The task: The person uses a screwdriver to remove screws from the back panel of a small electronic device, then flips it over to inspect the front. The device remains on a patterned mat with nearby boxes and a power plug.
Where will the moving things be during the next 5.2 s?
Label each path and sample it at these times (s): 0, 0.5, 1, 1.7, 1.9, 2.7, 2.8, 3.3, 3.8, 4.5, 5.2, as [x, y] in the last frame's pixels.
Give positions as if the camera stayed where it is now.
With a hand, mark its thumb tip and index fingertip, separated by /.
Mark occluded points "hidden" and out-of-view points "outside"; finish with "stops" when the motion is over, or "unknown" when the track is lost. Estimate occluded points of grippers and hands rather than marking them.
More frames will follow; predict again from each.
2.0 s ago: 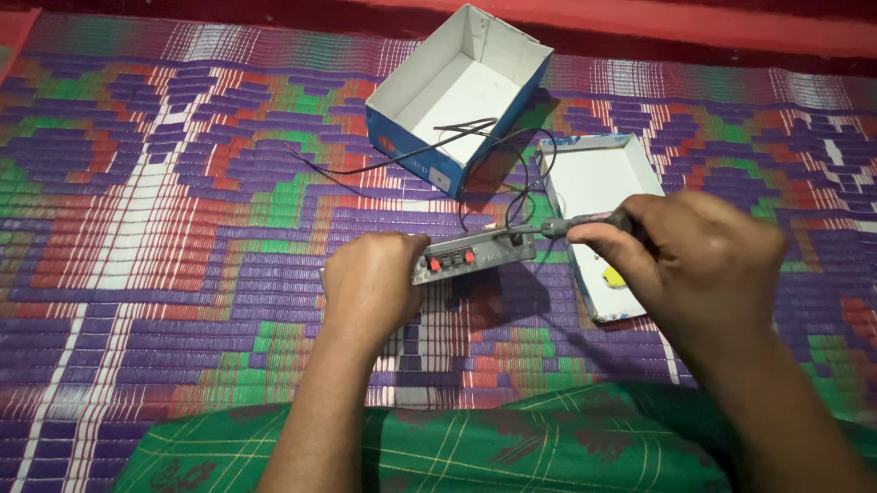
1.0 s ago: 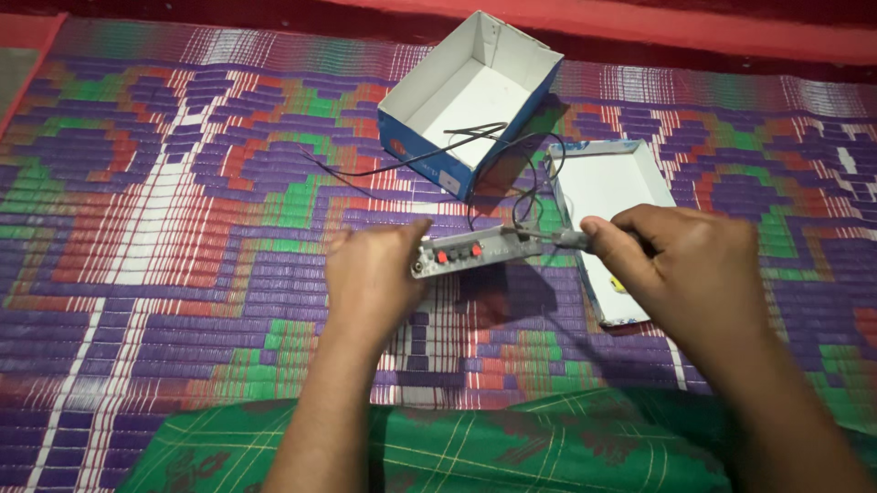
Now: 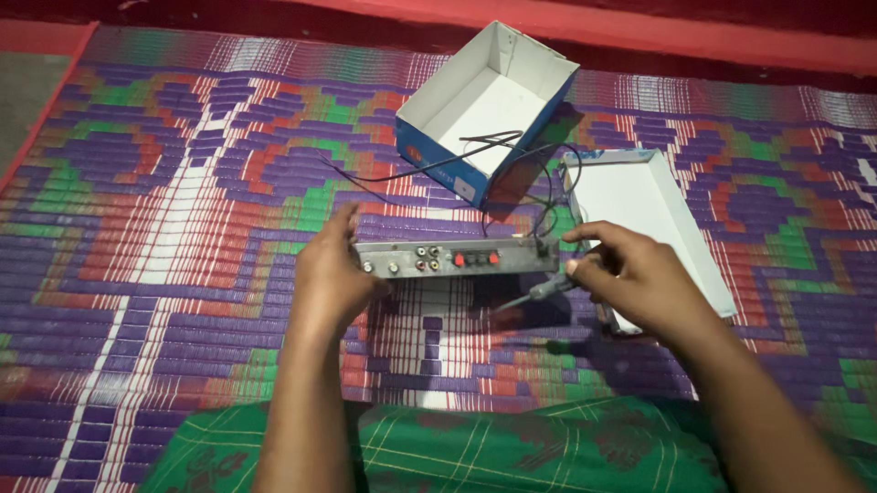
gray and black set-top box with cord: [452, 259] [468, 249] [458, 241] [454, 242] [452, 242] [457, 282] [457, 286] [461, 274] [463, 264] [464, 240] [468, 240]
gray screwdriver: [551, 288] [550, 295] [548, 291] [558, 301] [556, 307] hidden hidden hidden [531, 316] hidden hidden
left hand: [388, 288]/[355, 203] [405, 272]/[383, 220] [397, 271]/[377, 229] [390, 271]/[375, 233] [387, 271]/[368, 230] [350, 256]/[350, 262] [356, 255]/[360, 260] [381, 249]/[383, 243] [332, 212]/[363, 225] [308, 229]/[336, 255] [317, 225]/[356, 208]
right hand: [569, 270]/[567, 242] [553, 285]/[562, 231] [564, 281]/[568, 230] [585, 281]/[576, 281] [577, 287]/[572, 287] [554, 263]/[536, 253] [551, 276]/[537, 256] [556, 302]/[554, 237] [556, 300]/[546, 231] [564, 285]/[561, 248] [573, 263]/[584, 257]

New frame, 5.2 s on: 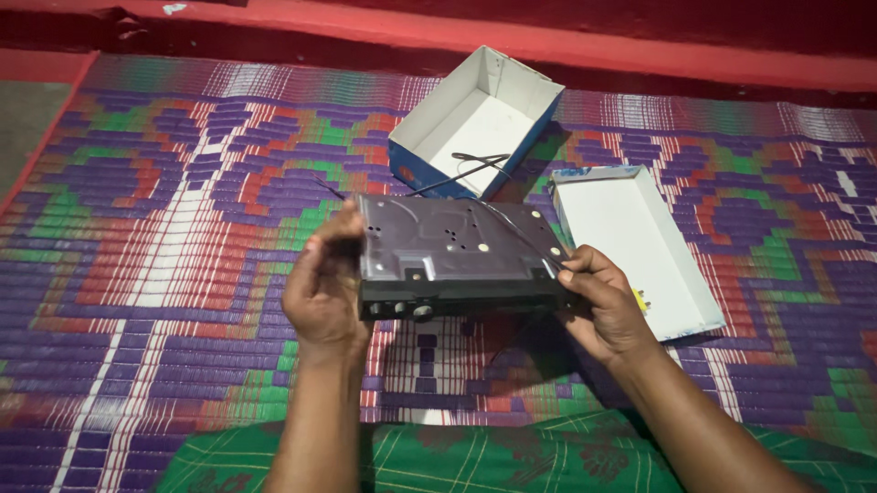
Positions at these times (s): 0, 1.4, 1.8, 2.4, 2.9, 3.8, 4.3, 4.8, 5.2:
gray and black set-top box with cord: [459, 256] [465, 264] [468, 272] [477, 269] [468, 282] [409, 277] [413, 303] [438, 292] [468, 276]
left hand: [309, 246]/[347, 228] [343, 237]/[332, 193] [387, 255]/[364, 242] [386, 261]/[407, 251] [392, 265]/[412, 259] [329, 235]/[323, 233] [401, 246]/[354, 236] [406, 241]/[384, 252] [431, 296]/[371, 267]
right hand: [563, 275]/[574, 270] [557, 300]/[555, 267] [598, 250]/[600, 237] [602, 285]/[615, 221] [576, 318]/[584, 256] [527, 307]/[513, 250] [440, 394]/[444, 287] [488, 350]/[466, 279] [531, 289]/[521, 231]

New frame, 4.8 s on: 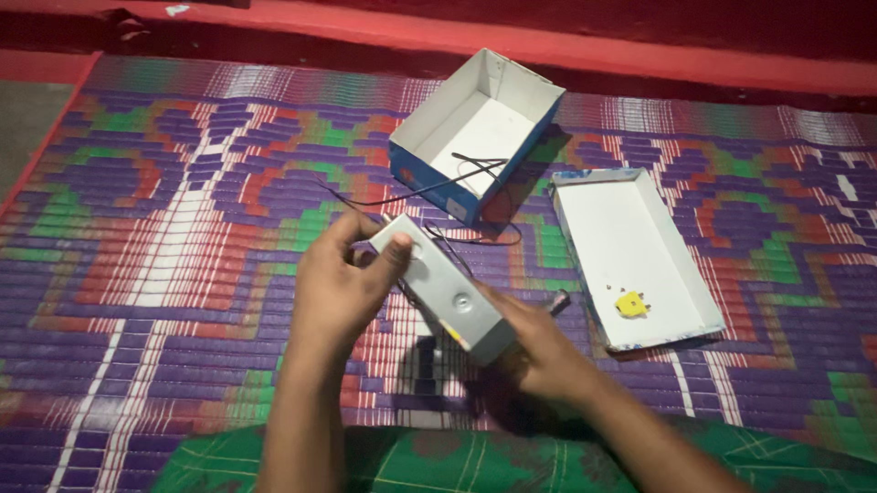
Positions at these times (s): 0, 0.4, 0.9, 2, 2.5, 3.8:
gray and black set-top box with cord: [441, 293] [471, 277] [481, 285] stops
left hand: [410, 241]/[387, 252] [434, 297]/[374, 266] [472, 332]/[458, 261] [480, 328]/[464, 253] [482, 326]/[466, 256] [488, 327]/[472, 257]
right hand: [490, 352]/[469, 280] [534, 290]/[524, 233] [570, 266]/[517, 250] [619, 230]/[537, 226] [619, 271]/[621, 265] [523, 266]/[516, 250]

